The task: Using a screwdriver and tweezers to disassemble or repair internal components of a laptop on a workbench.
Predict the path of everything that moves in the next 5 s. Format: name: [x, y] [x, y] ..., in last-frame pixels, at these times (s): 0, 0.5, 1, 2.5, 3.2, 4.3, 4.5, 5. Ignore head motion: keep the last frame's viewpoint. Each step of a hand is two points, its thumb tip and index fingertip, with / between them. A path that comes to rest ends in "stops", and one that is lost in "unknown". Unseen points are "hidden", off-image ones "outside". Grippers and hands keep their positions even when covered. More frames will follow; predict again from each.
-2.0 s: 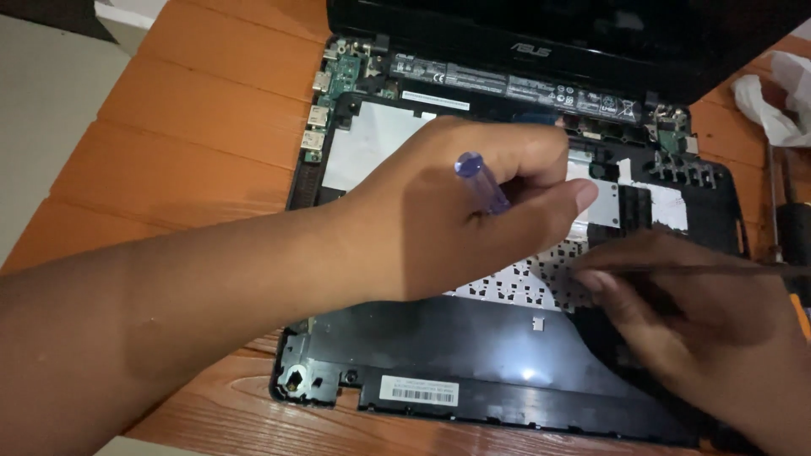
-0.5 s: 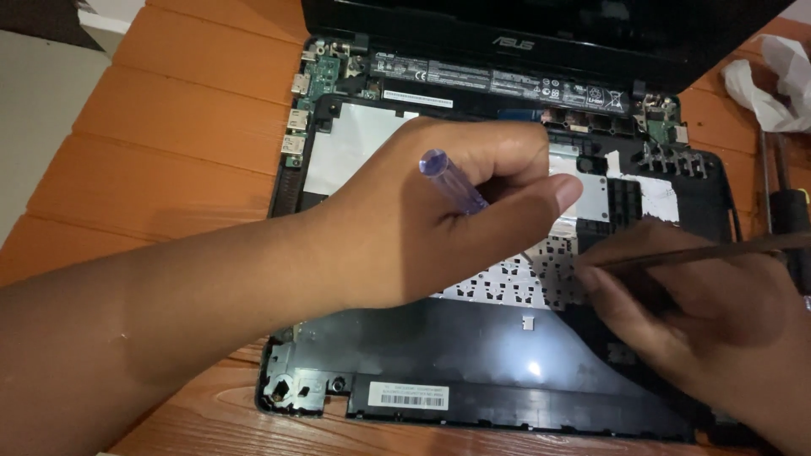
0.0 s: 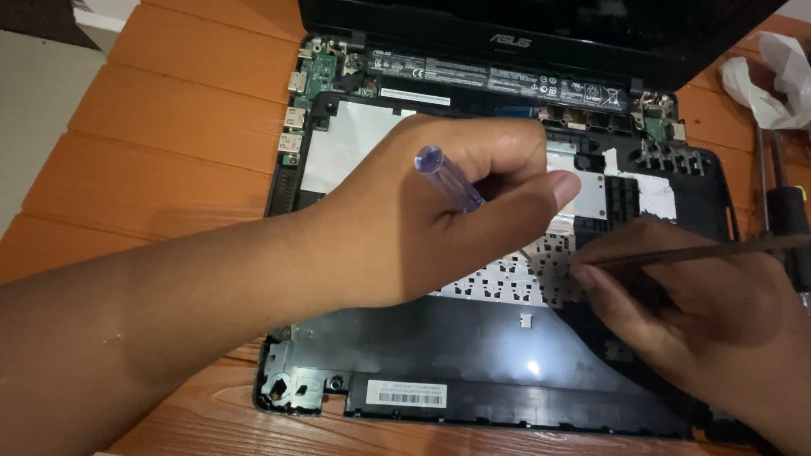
screwdriver with clear purple handle: [473, 203] [473, 202] [467, 194] [465, 190] [468, 192] [461, 182] stops
metal tweezers: [697, 252] [702, 252] [706, 250] [703, 258] [698, 258] [722, 215] stops
left hand: [568, 180]/[498, 223] [569, 179]/[499, 227] [565, 160]/[489, 217] [562, 147]/[478, 208] [565, 149]/[485, 209] [557, 135]/[491, 213] [558, 134]/[496, 213] [554, 133]/[500, 208]
right hand: [589, 276]/[582, 257] [589, 274]/[577, 256] [607, 272]/[597, 261] [592, 273]/[586, 260] [594, 281]/[585, 261] [626, 246]/[629, 266] [639, 238]/[643, 278] [627, 228]/[643, 288]

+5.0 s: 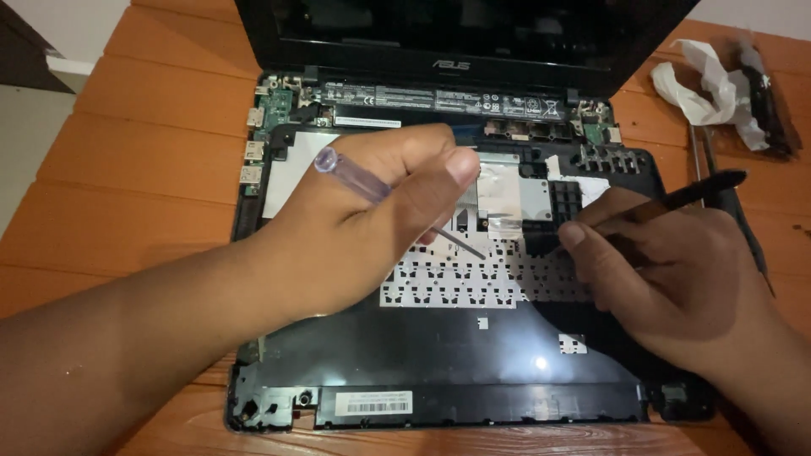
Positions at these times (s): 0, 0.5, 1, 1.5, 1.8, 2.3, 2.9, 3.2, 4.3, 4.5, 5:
screwdriver with clear purple handle: [395, 204] [397, 203] [399, 204] [401, 203] [399, 204] [388, 190] [368, 179] [408, 194] [414, 280] [430, 294] [445, 314]
metal tweezers: [650, 210] [649, 261] [647, 279] [652, 276] [712, 280] [719, 252] [725, 226] [728, 210] [664, 307] [700, 363] [691, 392]
left hand: [469, 158]/[436, 226] [464, 156]/[432, 226] [470, 157]/[426, 225] [469, 153]/[424, 222] [466, 156]/[429, 223] [447, 139]/[423, 208] [429, 126]/[417, 196] [457, 143]/[432, 209] [514, 256]/[445, 302] [545, 326]/[494, 312] [538, 373]/[553, 295]
right hand: [569, 232]/[591, 286] [566, 262]/[565, 249] [565, 280]/[568, 251] [565, 269]/[571, 246] [612, 289]/[600, 273] unknown

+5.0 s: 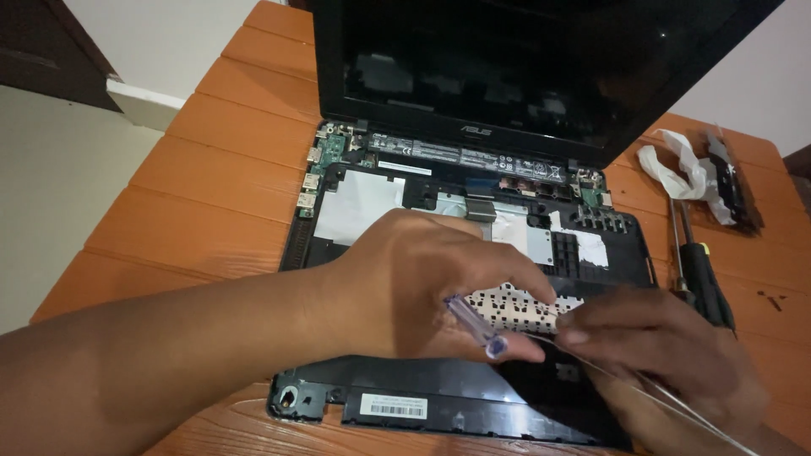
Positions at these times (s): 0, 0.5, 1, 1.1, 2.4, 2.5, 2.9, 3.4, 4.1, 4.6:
screwdriver with clear purple handle: [461, 312] [460, 311] [456, 310] [461, 320] [427, 223] [428, 226] [432, 230] [427, 227] [425, 230] [435, 231]
metal tweezers: [653, 393] [625, 390] [619, 375] [624, 365] [573, 337] [567, 343] [587, 359] [630, 277] [622, 270] [630, 269]
left hand: [532, 363]/[547, 301] [537, 327]/[545, 305] [538, 315]/[529, 311] [535, 318]/[524, 323] [464, 180]/[500, 236] [466, 183]/[500, 240] [473, 188]/[503, 247] [450, 171]/[496, 240] [464, 184]/[472, 247] [481, 182]/[480, 247]
right hand: [577, 353]/[568, 339] [576, 360]/[565, 318] [560, 357]/[572, 325] [564, 353]/[568, 326] [534, 333]/[526, 308] [533, 344]/[523, 314] [534, 340]/[528, 320] [567, 284]/[560, 279] [575, 268]/[567, 278] [565, 271]/[558, 288]

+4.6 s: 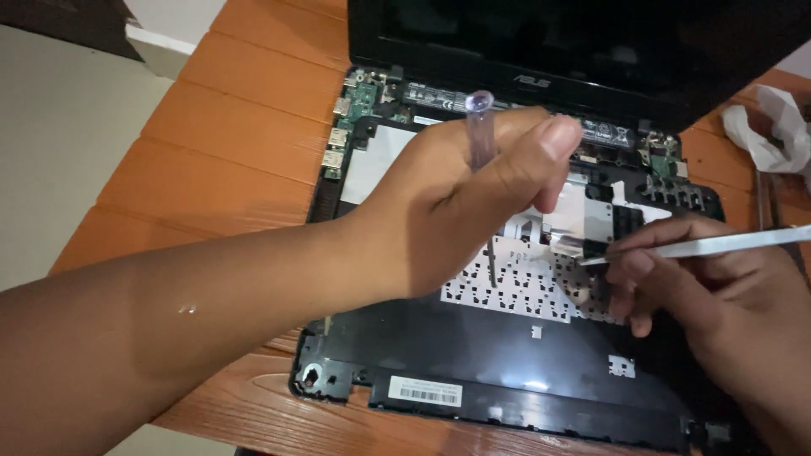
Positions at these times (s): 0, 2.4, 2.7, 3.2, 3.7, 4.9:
screwdriver with clear purple handle: [485, 193] [505, 228] stops
metal tweezers: [703, 247] [681, 264] [691, 293] [671, 333] [671, 345] [673, 335]
left hand: [560, 125]/[537, 214] [584, 227]/[518, 245] [586, 226]/[516, 259] [581, 228]/[505, 260] [580, 228]/[500, 258] [585, 236]/[536, 264]
right hand: [620, 246]/[609, 264] [610, 265]/[601, 270] [588, 297]/[581, 295] [577, 316]/[566, 298] [584, 325]/[559, 302] [575, 326]/[568, 302]

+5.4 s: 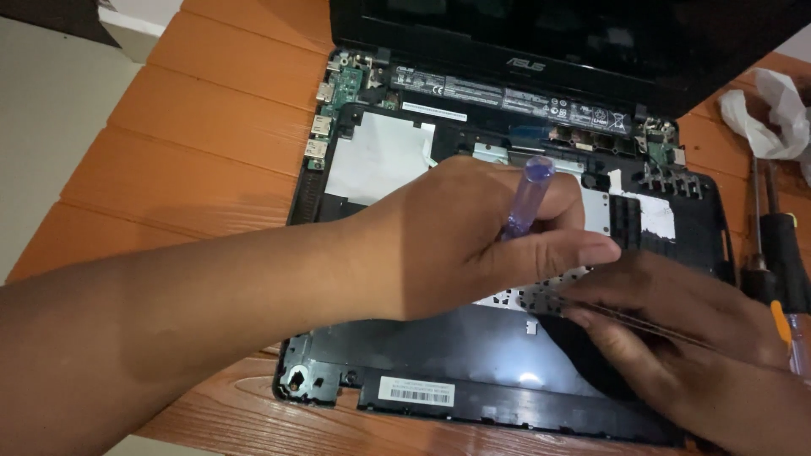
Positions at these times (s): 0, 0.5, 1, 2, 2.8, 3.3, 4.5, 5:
screwdriver with clear purple handle: [513, 231] [516, 230] [515, 233] [518, 226] [479, 147] [469, 135] [507, 210] [513, 232]
metal tweezers: [672, 333] [672, 336] [667, 336] [661, 319] [761, 228] [713, 251] [703, 288] [684, 331]
left hand: [600, 244]/[541, 270] [603, 249]/[554, 274] [596, 253]/[550, 278] [604, 245]/[561, 269] [549, 97]/[544, 192] [472, 19]/[526, 159] [600, 216]/[518, 232] [600, 258]/[523, 256]
right hand: [582, 320]/[564, 297] [583, 318]/[569, 290] [582, 322]/[567, 287] [588, 313]/[566, 290] [655, 244]/[653, 304] [614, 248]/[612, 228] [612, 285]/[601, 268] [600, 328]/[583, 310]

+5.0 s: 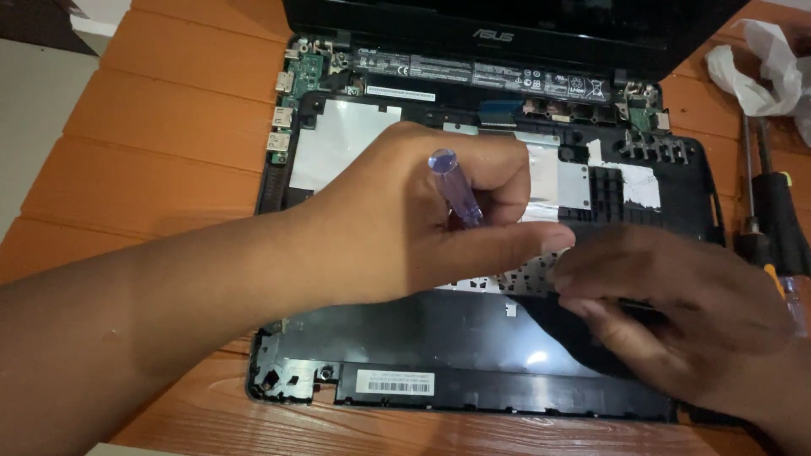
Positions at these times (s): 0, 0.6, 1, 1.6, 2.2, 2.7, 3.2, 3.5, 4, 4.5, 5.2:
screwdriver with clear purple handle: [471, 219] [471, 218] [464, 197] [463, 194] [441, 147] [438, 145] [432, 140] stops
metal tweezers: [665, 308] [674, 276] [672, 278] [651, 293] [698, 211] [681, 220] [680, 217] [690, 206] [693, 200] [690, 183] [686, 188]
left hand: [561, 240]/[484, 243] [563, 236]/[486, 243] [560, 202]/[480, 223] [555, 195]/[477, 220] [486, 59]/[467, 164] [459, 34]/[459, 155] [415, 2]/[463, 150] [412, 3]/[465, 147] [415, 8]/[462, 148] [413, 3]/[457, 148] [418, 4]/[455, 145]
right hand: [581, 309]/[563, 292] [571, 294]/[560, 261] [577, 278]/[571, 257] [576, 293]/[562, 271] [592, 227]/[588, 281] [580, 231]/[574, 275] [584, 229]/[574, 249] [595, 215]/[598, 286] [593, 216]/[581, 270] [599, 201]/[585, 249] [591, 210]/[590, 282]

